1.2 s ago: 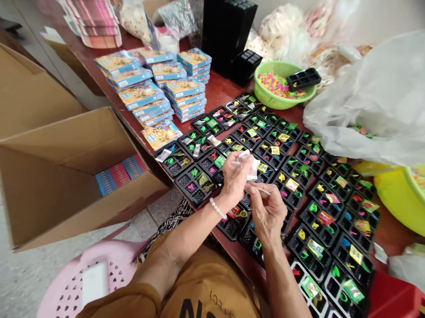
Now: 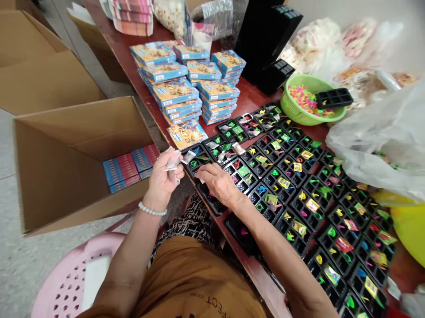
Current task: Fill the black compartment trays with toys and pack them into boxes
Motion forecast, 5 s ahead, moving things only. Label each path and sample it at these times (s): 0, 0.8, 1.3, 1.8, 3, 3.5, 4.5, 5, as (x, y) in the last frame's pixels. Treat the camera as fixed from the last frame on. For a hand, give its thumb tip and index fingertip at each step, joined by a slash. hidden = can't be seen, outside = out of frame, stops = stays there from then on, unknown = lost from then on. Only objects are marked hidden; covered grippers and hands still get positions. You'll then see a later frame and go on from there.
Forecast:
bunch of small clear sachets: (173, 163) (182, 166) (209, 177) (208, 165) (216, 170) (219, 170) (232, 171) (246, 179)
small clear sachet: hidden hidden hidden (226, 195) (222, 205) stops
left hand: (176, 145)/(176, 154) (187, 147)/(184, 157) (217, 161)/(208, 163) (221, 148)/(212, 158) (227, 157)/(218, 161) (235, 158)/(221, 163) (247, 163)/(238, 161) (271, 184)/(252, 179)
right hand: (203, 176)/(192, 178) (206, 188)/(203, 189) (217, 189)/(204, 180) (235, 199)/(228, 199) (239, 166)/(236, 169) (238, 171)/(233, 173) (260, 186)/(250, 187) (255, 174)/(251, 169)

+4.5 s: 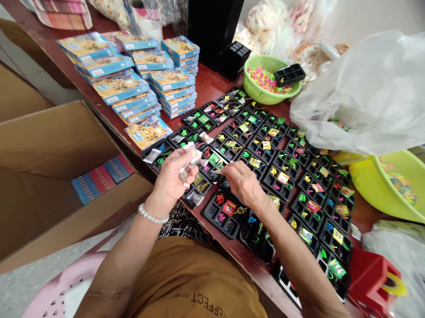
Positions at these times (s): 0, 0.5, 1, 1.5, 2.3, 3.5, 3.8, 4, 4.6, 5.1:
bunch of small clear sachets: (190, 161) (206, 167) (194, 158) (173, 155) (160, 153) (187, 158) (213, 164) (218, 162) (203, 149) (206, 144)
left hand: (202, 150)/(195, 150) (228, 166)/(214, 166) (209, 154)/(201, 150) (189, 149)/(183, 146) (174, 148)/(167, 141) (197, 153)/(198, 142) (225, 172)/(216, 149) (237, 170)/(225, 148) (206, 134)/(210, 131) (214, 140)/(212, 133)
right hand: (225, 171)/(217, 174) (215, 159)/(213, 156) (226, 138)/(224, 139) (217, 138)/(212, 138) (205, 128)/(205, 127) (239, 154)/(231, 159) (229, 157)/(222, 154) (220, 160)/(217, 164) (235, 123)/(232, 123) (240, 136)/(238, 135)

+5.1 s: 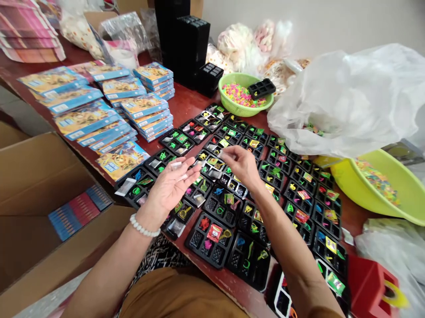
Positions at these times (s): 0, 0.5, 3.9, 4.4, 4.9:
bunch of small clear sachets: (182, 171) (193, 176) hidden hidden hidden
bunch of small clear sachets: hidden hidden outside (309, 241) (251, 203)
left hand: (190, 166)/(186, 160) (189, 165)/(202, 164) (304, 236)/(297, 219) (364, 274)/(318, 228) (271, 195)/(259, 185)
right hand: (218, 157)/(217, 155) (223, 151)/(219, 150) outside (292, 249)/(290, 236) (238, 219)/(243, 189)

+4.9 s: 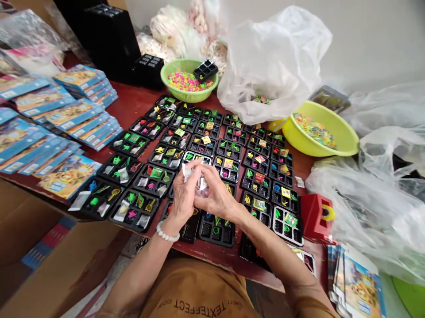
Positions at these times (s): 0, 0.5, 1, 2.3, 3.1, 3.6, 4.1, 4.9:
bunch of small clear sachets: (197, 178) (200, 174) (205, 169) (202, 163) (103, 206) (94, 196) (98, 195) (105, 198)
left hand: (204, 166)/(201, 162) (197, 165)/(195, 162) (223, 169)/(213, 162) (194, 144)/(201, 156) (114, 185)/(115, 182) (105, 172)/(109, 181) (110, 170)/(112, 180) (115, 173)/(116, 180)
right hand: (192, 196)/(188, 169) (196, 184)/(201, 168) (204, 179)/(203, 163) (218, 124)/(211, 138) (195, 121)/(202, 121) (185, 105)/(187, 106) unknown

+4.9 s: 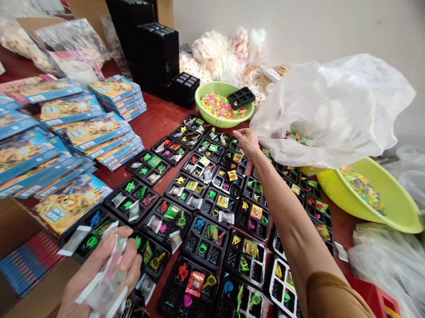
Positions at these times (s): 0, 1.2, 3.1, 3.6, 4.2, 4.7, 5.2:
bunch of small clear sachets: (106, 281) (97, 303) (177, 280) (180, 264) (178, 250) (182, 267) (178, 267)
left hand: (129, 235)/(126, 235) (119, 257)/(125, 248) (196, 248)/(189, 244) (200, 231)/(200, 229) (184, 217)/(193, 220) (198, 230)/(193, 234) (197, 232)/(192, 233)
right hand: (231, 132)/(233, 134) (216, 165)/(215, 162) (182, 243)/(176, 241) unknown

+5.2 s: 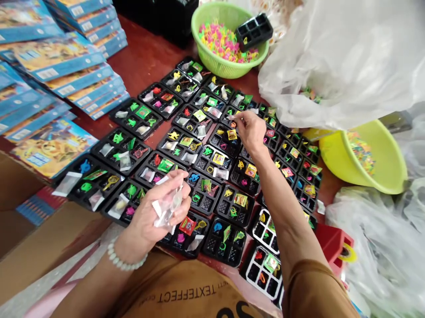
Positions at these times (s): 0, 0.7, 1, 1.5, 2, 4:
bunch of small clear sachets: (168, 205) (177, 211) (182, 205) (186, 206) (191, 217) (186, 249)
small clear sachet: hidden hidden (205, 186) (242, 131) hidden hidden
left hand: (187, 178)/(182, 179) (191, 181)/(190, 185) (198, 181)/(195, 181) (207, 193)/(200, 177) (215, 203)/(206, 178) (211, 203)/(198, 220)
right hand: (236, 119)/(231, 122) (190, 208)/(182, 203) (218, 172)/(214, 177) (238, 138)/(234, 134) (215, 174)/(209, 170) (183, 255)/(183, 255)

